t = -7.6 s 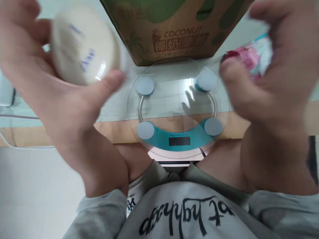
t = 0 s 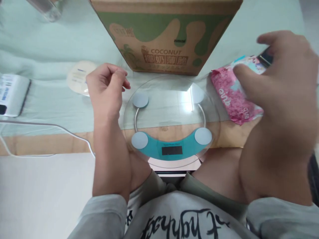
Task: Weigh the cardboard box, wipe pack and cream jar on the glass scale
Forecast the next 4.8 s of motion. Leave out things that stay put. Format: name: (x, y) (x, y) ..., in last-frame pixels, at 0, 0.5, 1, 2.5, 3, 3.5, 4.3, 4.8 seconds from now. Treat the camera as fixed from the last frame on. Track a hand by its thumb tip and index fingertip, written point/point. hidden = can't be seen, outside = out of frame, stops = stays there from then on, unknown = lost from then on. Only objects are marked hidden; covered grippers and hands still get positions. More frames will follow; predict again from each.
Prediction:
pink and blue wipe pack: (238, 90) (241, 89) hidden (166, 118) (172, 109) (241, 75) (242, 85) (242, 85)
Dove cream jar: (81, 78) (81, 78) (81, 78) (81, 78) (81, 78) (91, 79) (179, 116) (177, 113)
left hand: (125, 71)/(123, 76) (120, 76)/(122, 78) (119, 75)/(121, 78) unknown
right hand: (230, 77)/(246, 46) (233, 92)/(261, 60) unknown

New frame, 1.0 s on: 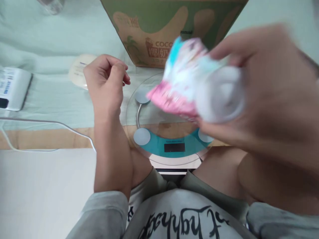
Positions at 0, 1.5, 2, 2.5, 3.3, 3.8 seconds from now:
pink and blue wipe pack: hidden (171, 113) (178, 102) (248, 71) (254, 77) (254, 77)
Dove cream jar: (81, 71) (81, 71) (81, 71) (93, 73) (183, 112) (180, 110)

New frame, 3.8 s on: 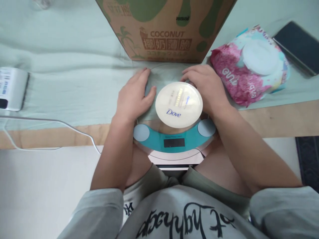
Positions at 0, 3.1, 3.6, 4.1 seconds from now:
brown cardboard box: (166, 29) (166, 29) (163, 24) (158, 16)

